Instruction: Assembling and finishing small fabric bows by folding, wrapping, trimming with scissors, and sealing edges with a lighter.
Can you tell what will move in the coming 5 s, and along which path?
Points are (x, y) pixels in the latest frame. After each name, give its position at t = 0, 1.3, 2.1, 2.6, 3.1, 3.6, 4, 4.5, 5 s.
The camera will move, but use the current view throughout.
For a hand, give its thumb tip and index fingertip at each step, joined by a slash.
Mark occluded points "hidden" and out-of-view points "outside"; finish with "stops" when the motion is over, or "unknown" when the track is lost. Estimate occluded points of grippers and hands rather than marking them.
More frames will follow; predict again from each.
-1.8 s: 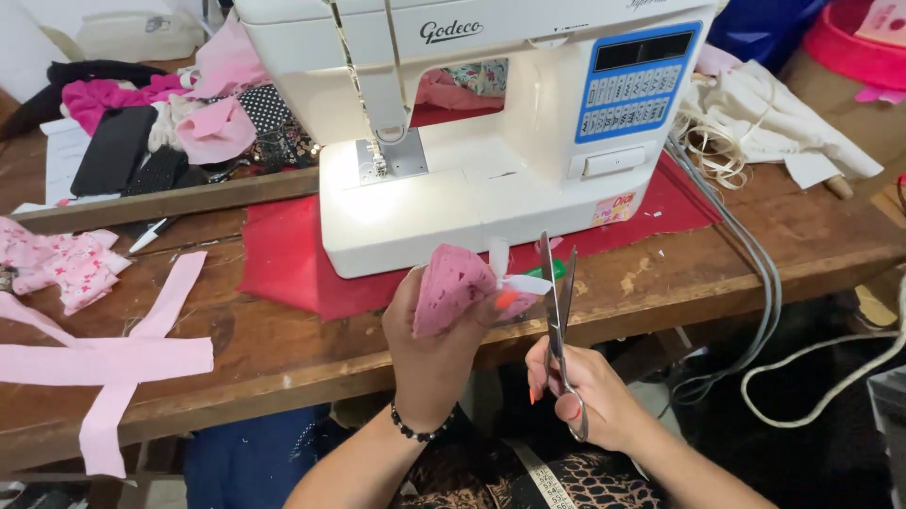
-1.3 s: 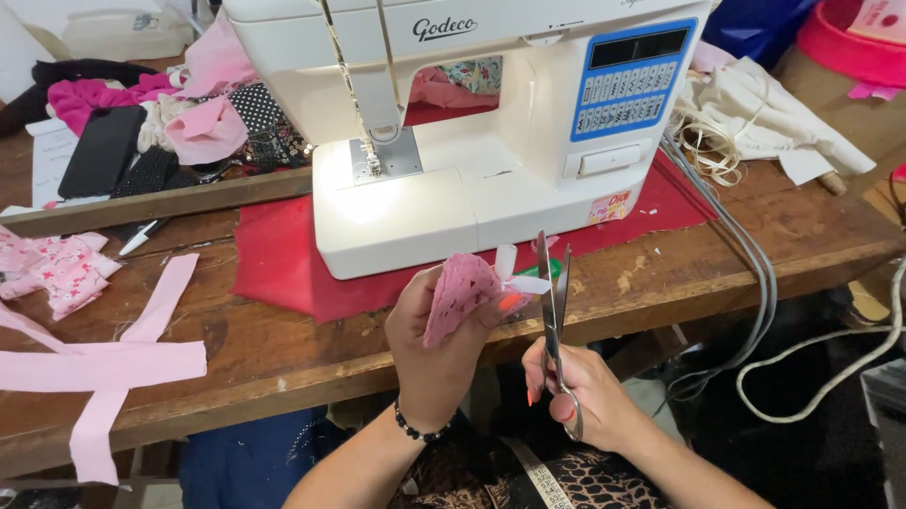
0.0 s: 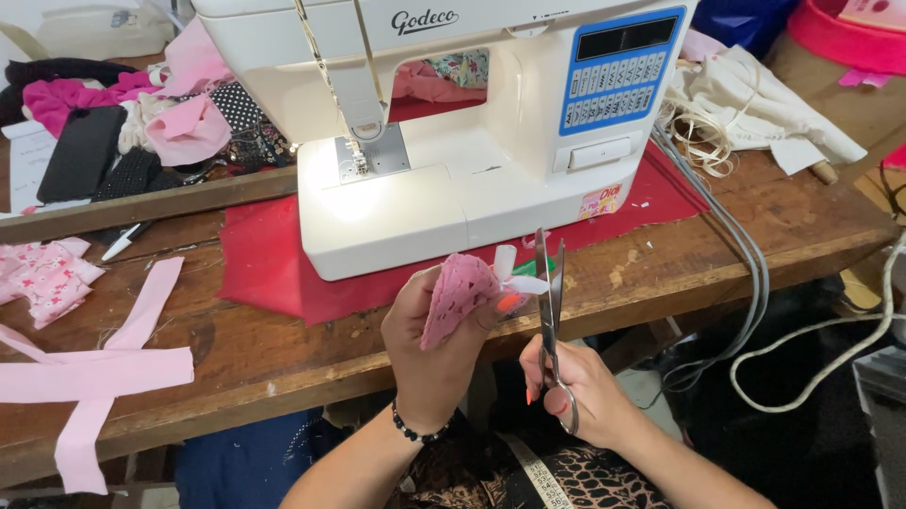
pink fabric bow with white ribbon: (474, 294) (453, 271) (466, 275) (464, 281) (460, 279) (453, 290) (468, 313) (471, 313) (458, 283)
metal scissors: (551, 332) (735, 211) stops
left hand: (508, 300)/(480, 284) (460, 286)/(432, 287) (451, 295)/(461, 276) (448, 293)/(458, 258) (418, 280)/(411, 226) (441, 299)/(413, 256) (451, 308)/(422, 267) (465, 329)/(429, 256) (478, 301)/(457, 285)
right hand: (560, 392)/(540, 388) (708, 216)/(696, 208) (485, 293)/(493, 290) (475, 307)/(478, 307) (489, 269)/(492, 250) (471, 296)/(463, 262) (456, 307)/(454, 299) (476, 301)/(464, 295) (469, 282)/(464, 270)

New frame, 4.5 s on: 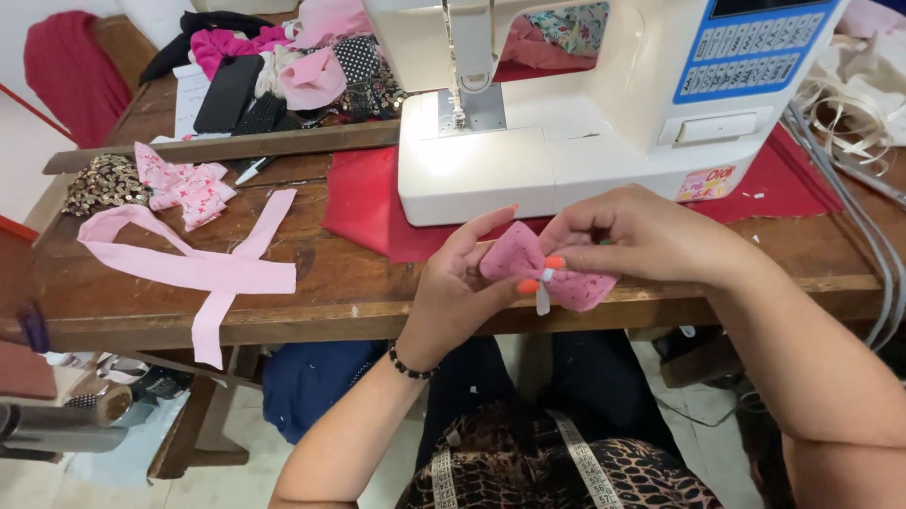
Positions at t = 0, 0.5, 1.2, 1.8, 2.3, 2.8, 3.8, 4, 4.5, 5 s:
pink fabric bow with white ribbon: (546, 273) (538, 241) (525, 237) (510, 226) (447, 247) (350, 270) (346, 274) (346, 274) (346, 274) (355, 276)
left hand: (538, 287)/(513, 214) (556, 261)/(537, 244) (521, 250)/(516, 214) (495, 235)/(487, 211) (424, 247)/(426, 223) (324, 265)/(320, 240) (341, 356)/(297, 286) (282, 397)/(209, 356) (250, 323)/(255, 309) (304, 277)/(306, 280)
right hand: (553, 262)/(541, 256) (549, 244)/(545, 233) (541, 243)/(526, 219) (495, 258)/(499, 250) (527, 276)/(527, 248) (478, 311)/(473, 297) (390, 344)/(365, 272) (419, 297)/(419, 264) (443, 277)/(448, 271) (406, 276)/(394, 241)

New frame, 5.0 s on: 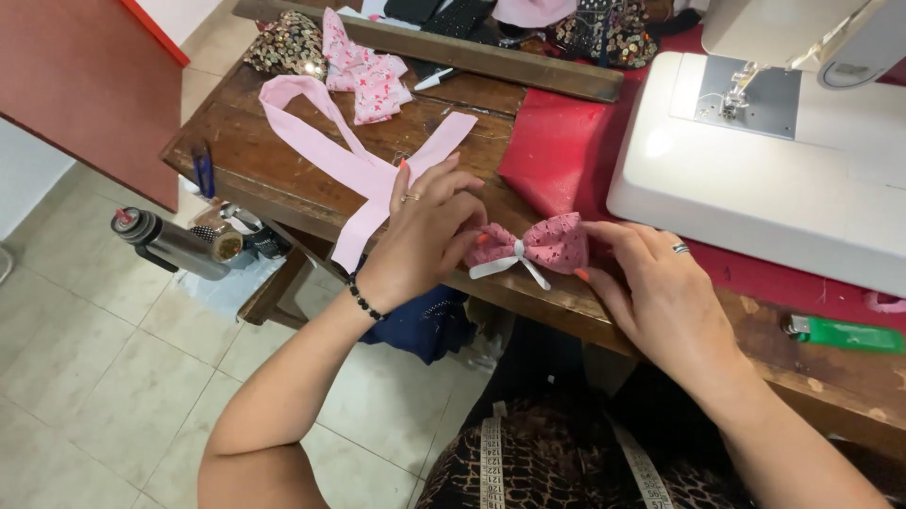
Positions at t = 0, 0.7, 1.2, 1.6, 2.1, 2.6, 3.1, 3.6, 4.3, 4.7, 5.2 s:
pink fabric bow with white ribbon: (527, 247) (624, 135) (615, 153) (636, 181) (642, 212) (628, 191) (631, 211) (623, 231) (613, 239) (603, 249) (551, 285)
left hand: (474, 228)/(475, 233) (491, 129)/(470, 40) (588, 160)/(590, 107) (617, 182)/(614, 142) (631, 204)/(624, 168) (601, 173)/(596, 148) (610, 213)/(610, 182) (594, 233)/(603, 210) (590, 238)/(602, 212) (585, 248)/(599, 228) (548, 274)/(556, 246)
right hand: (590, 274)/(592, 229) (711, 124)/(775, 21) (700, 175)/(705, 98) (617, 200)/(637, 170) (603, 226)/(610, 203) (604, 235)/(614, 208) (595, 231)/(603, 211) (616, 247)/(615, 242) (608, 247)/(613, 248) (605, 256)/(609, 248) (594, 305)/(594, 292)

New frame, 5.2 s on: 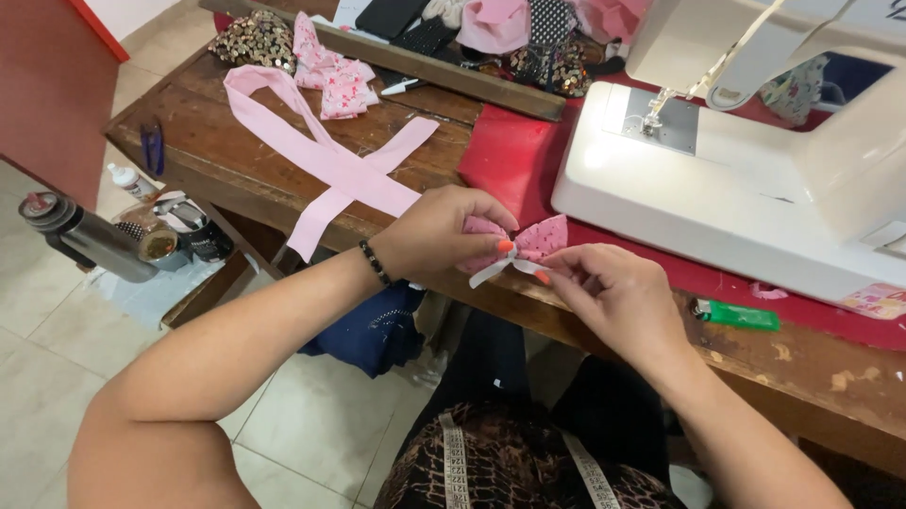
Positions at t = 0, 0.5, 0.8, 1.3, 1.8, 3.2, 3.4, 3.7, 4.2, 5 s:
pink fabric bow with white ribbon: (515, 246) (505, 216) (502, 207) (522, 212) (717, 245) stops
left hand: (509, 249)/(516, 228) (518, 315)/(509, 247) (524, 323)/(508, 246) (508, 324)/(503, 235) (745, 405)/(768, 374) outside outside outside outside outside
right hand: (548, 276)/(549, 266) (532, 260)/(521, 243) (537, 265)/(523, 260) (778, 356)/(788, 315) outside unknown

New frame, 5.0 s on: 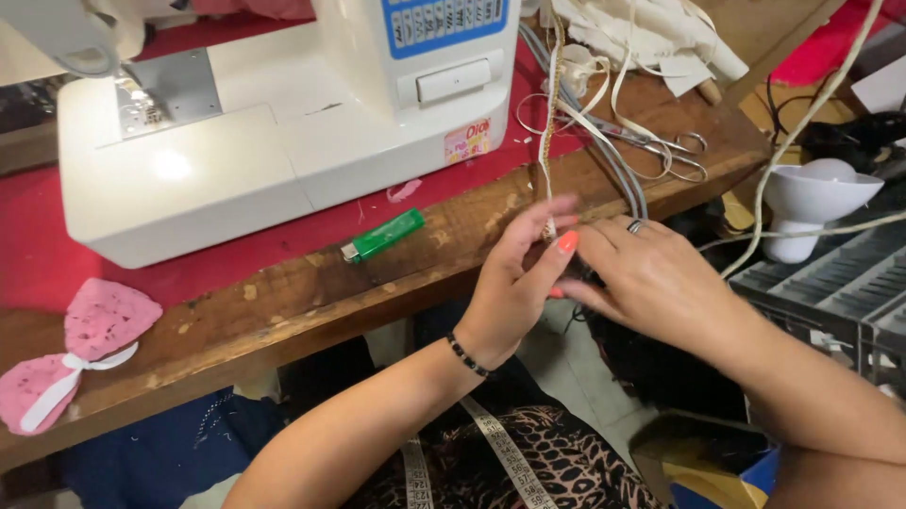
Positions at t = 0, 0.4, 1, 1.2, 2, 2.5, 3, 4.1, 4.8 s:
pink fabric bow with white ribbon: (76, 359) (76, 359) (76, 359) (76, 359) (120, 329) (401, 222) (413, 207) (423, 220) (453, 261)
gold and white trim: (546, 148) (538, 194) (485, 265) (399, 323) (341, 269) (465, 241) (479, 234) (433, 220) (517, 157)
left hand: (569, 236)/(560, 189) (529, 308)/(516, 287) (455, 338)/(471, 316) (380, 350)/(388, 323) (41, 389)/(39, 362) (336, 229)/(356, 192) (362, 210)/(380, 164) (382, 207)/(400, 151) (397, 248)/(416, 211)
right hand: (573, 269)/(581, 241) (687, 163)/(681, 133) unknown

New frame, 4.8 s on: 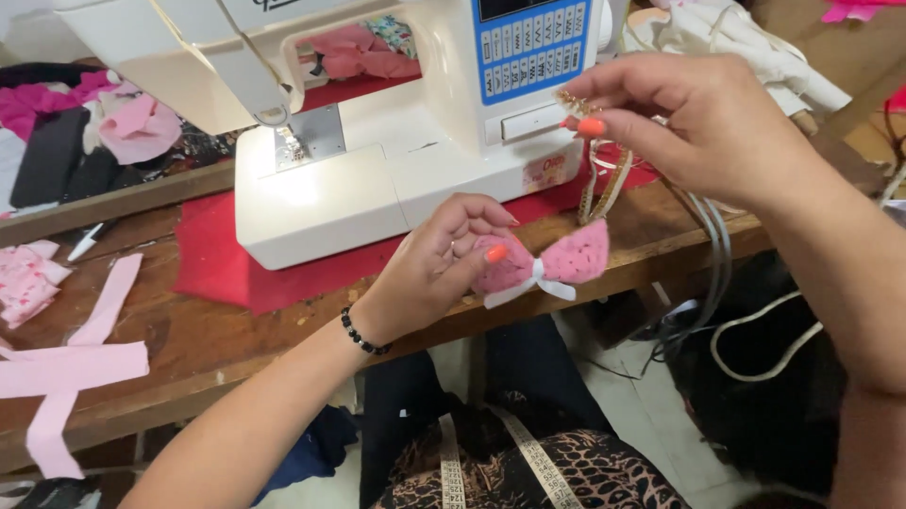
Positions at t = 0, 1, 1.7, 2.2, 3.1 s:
pink fabric bow with white ribbon: (538, 264) (563, 176) (553, 171) (435, 310) (364, 301)
gold and white trim: (602, 170) (566, 205) (568, 202) hidden hidden
left hand: (493, 245)/(509, 216) (517, 165)/(520, 121) (507, 169)/(512, 125) (364, 302)/(386, 262) (307, 344)/(308, 303)
right hand: (583, 127)/(561, 100) (590, 260)/(573, 252) (620, 228)/(610, 227) unknown

